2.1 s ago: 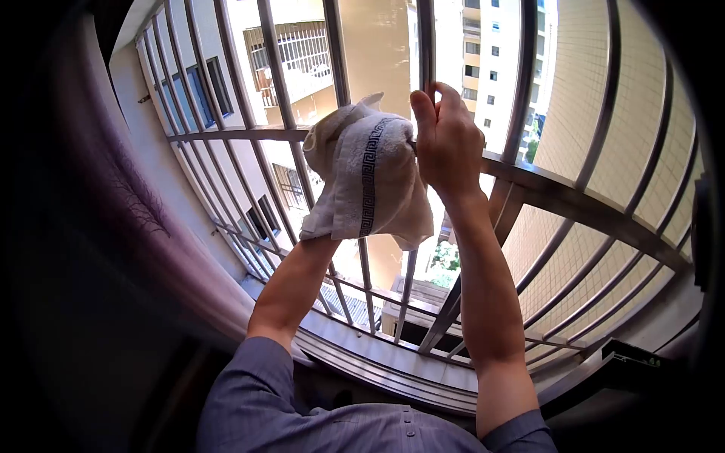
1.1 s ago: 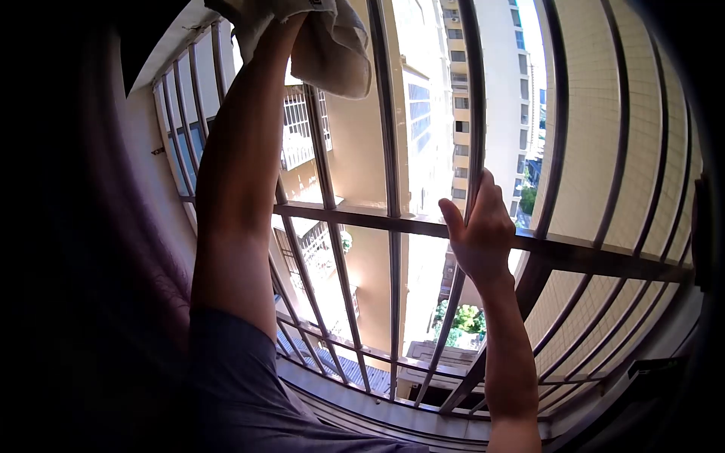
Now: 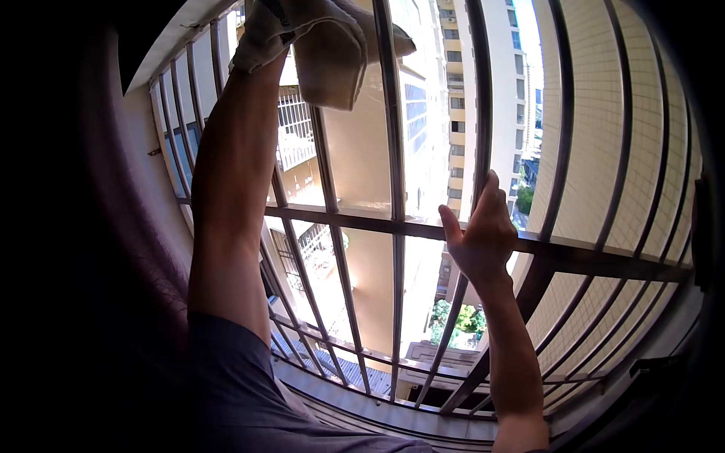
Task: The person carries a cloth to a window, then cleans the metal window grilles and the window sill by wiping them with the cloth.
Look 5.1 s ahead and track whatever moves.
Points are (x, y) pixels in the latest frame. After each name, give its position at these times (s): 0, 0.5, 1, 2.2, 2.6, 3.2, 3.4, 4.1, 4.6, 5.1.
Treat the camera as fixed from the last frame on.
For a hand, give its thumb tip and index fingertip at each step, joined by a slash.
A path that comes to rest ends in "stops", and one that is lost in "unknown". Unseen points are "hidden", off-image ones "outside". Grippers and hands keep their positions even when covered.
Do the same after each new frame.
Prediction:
gray cloth with dark patterned stripe: (319, 43) (318, 198) (336, 220) (213, 207) (267, 97) (282, 101) (280, 142) (245, 203) (291, 211) (344, 234)
left hand: outside (305, 165)/(321, 158) (316, 195)/(344, 189) (160, 191)/(174, 177) (252, 55)/(246, 52) (264, 24)/(268, 24) (265, 102)/(271, 98) (206, 198)/(212, 187) (254, 204)/(248, 186) (365, 236)/(348, 202)
right hand: (445, 209)/(492, 172) (446, 202)/(486, 173) (446, 202)/(486, 175) (454, 203)/(487, 174) (456, 203)/(489, 171) (460, 202)/(488, 170) (460, 201)/(485, 171) (458, 203)/(487, 172) stops

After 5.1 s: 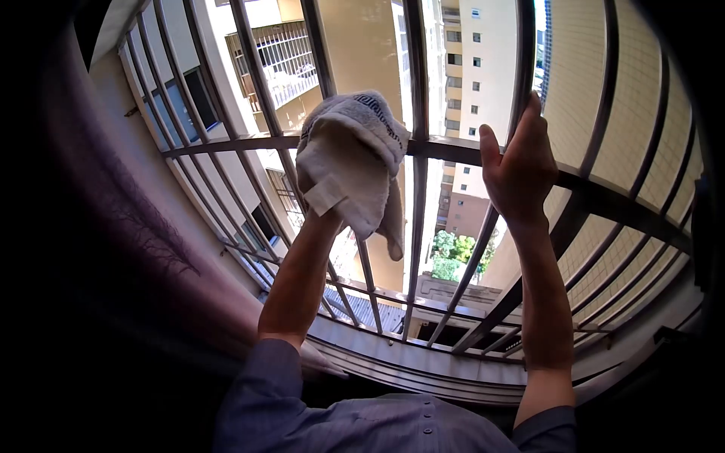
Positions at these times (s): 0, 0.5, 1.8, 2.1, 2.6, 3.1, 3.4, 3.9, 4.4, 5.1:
gray cloth with dark patterned stripe: (353, 161) (322, 183) (230, 128) (233, 128) (226, 63) (217, 48) (213, 140) (147, 156) (209, 122) (195, 102)
left hand: (379, 161)/(356, 123) (338, 178)/(321, 150) (222, 102)/(230, 92) (242, 111)/(233, 97) (226, 46)/(216, 35) (216, 15)/(213, 8) (215, 117)/(211, 104) (132, 159)/(135, 151) (210, 104)/(202, 96) (196, 76)/(193, 64)
right hand: (485, 125)/(533, 93) (488, 126)/(530, 94) (507, 124)/(535, 99) (431, 136)/(452, 98) (262, 143)/(278, 93) (262, 148)/(278, 94) (263, 146)/(274, 94) stops

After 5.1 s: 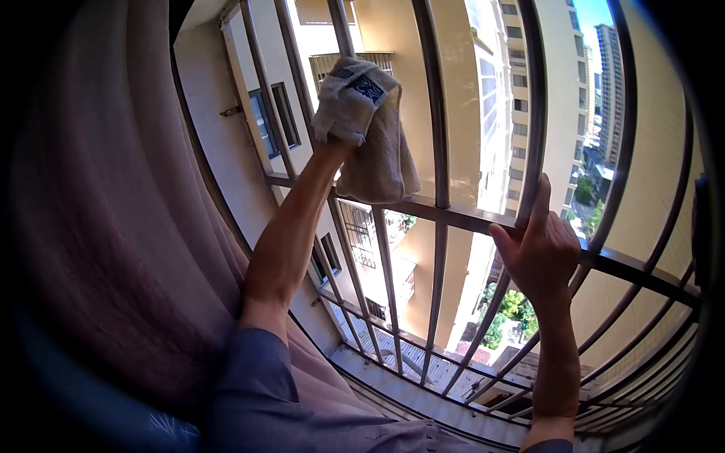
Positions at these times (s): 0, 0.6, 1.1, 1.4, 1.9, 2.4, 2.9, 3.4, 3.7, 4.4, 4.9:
gray cloth with dark patterned stripe: (365, 125) (303, 192) (310, 48) (314, 70) (305, 171) (269, 182) (263, 81) (284, 121) (280, 190) (294, 188) (344, 203)
left hand: (373, 88)/(371, 67) (306, 161)/(297, 149) (302, 24)/(296, 13) (312, 30)/(303, 19) (293, 146)/(287, 135) (278, 164)/(273, 159) (244, 51)/(240, 56) (275, 80)/(264, 79) (282, 166)/(287, 157) (284, 173)/(289, 166) (370, 197)/(365, 173)

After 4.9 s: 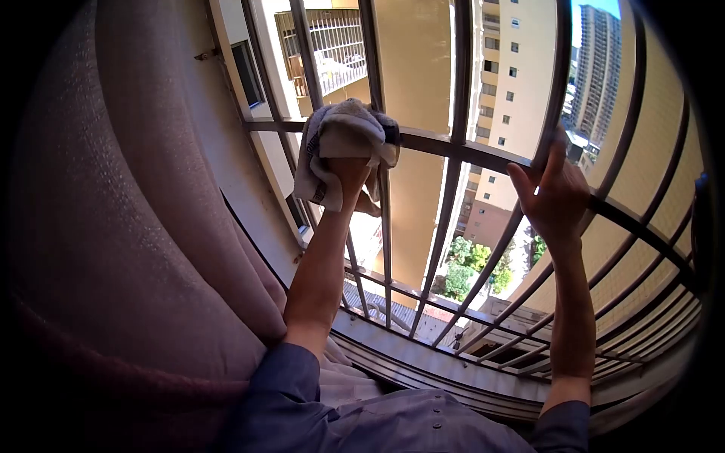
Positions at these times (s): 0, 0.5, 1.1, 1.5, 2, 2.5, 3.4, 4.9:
gray cloth with dark patterned stripe: (346, 142) (412, 164) (470, 166) (526, 275) (602, 201) (593, 228) (613, 250) (678, 312)
left hand: (376, 135)/(369, 109) (444, 146)/(431, 133) (483, 154)/(470, 129) (526, 302)/(536, 265) (540, 293)/(548, 265) (553, 186)/(562, 169) (617, 218)/(594, 164) (675, 263)/(658, 236)
right hand: (511, 166)/(558, 123) (512, 165)/(559, 125) (545, 183)/(564, 158) (555, 262)/(553, 233) (617, 178)/(632, 151) (598, 204)/(619, 197) (640, 235)/(653, 227) unknown

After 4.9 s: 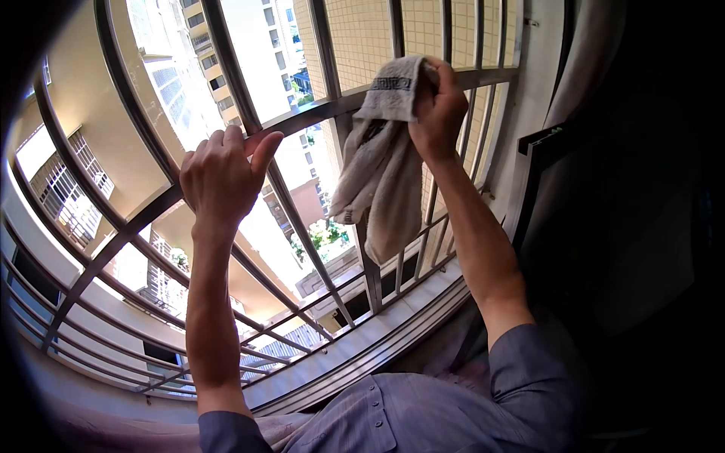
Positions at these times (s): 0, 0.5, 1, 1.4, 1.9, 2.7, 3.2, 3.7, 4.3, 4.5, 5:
gray cloth with dark patterned stripe: (383, 153) (391, 107) (455, 112) (455, 113) (401, 270) (549, 59) (511, 94) (494, 97) (470, 109) (460, 101) (372, 134)
left hand: (279, 138)/(239, 146) (272, 133)/(240, 153) (271, 133)/(239, 153) (269, 132)/(238, 154) (271, 134)/(236, 151) (266, 134)/(238, 148) (258, 137)/(235, 152) (262, 136)/(239, 147) (265, 133)/(238, 148) (270, 135)/(237, 146) (271, 135)/(238, 150)
right hand: (405, 75)/(410, 62) (401, 58)/(397, 65) (400, 59)/(407, 61) (409, 62)/(416, 60) (440, 187)/(425, 189) (549, 16)/(553, 13) (514, 71)/(509, 69) (492, 67)/(485, 67) (472, 66)/(459, 68) (455, 60)/(437, 60) (360, 135)/(358, 118)

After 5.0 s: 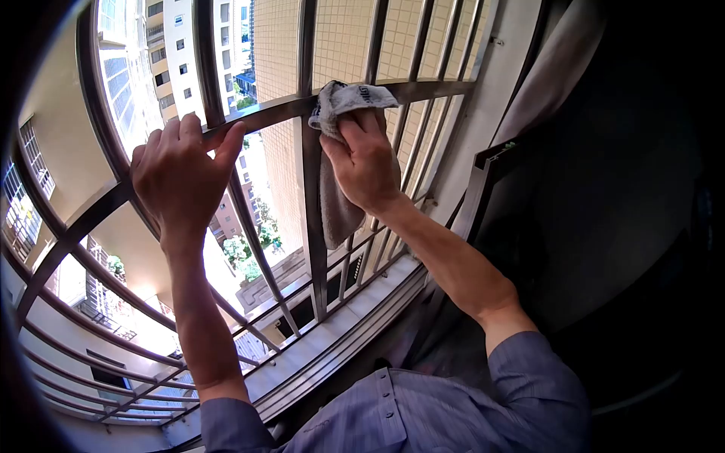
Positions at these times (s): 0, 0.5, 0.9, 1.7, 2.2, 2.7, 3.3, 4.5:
gray cloth with dark patterned stripe: (342, 136) (347, 236) (382, 123) (388, 191) (381, 182) (440, 125) (460, 143) (401, 233)
left hand: (236, 128)/(198, 143) (236, 126)/(199, 144) (236, 126)/(197, 144) (236, 125)/(195, 145) (229, 125)/(191, 143) (225, 127)/(189, 144) (211, 131)/(180, 140) (256, 112)/(212, 137)
right hand: (329, 136)/(329, 118) (384, 185)/(367, 177) (361, 117)/(382, 103) (406, 171)/(405, 165) (393, 175)/(386, 175) (441, 111)/(440, 109) (458, 137)/(454, 134) (412, 216)/(414, 212)

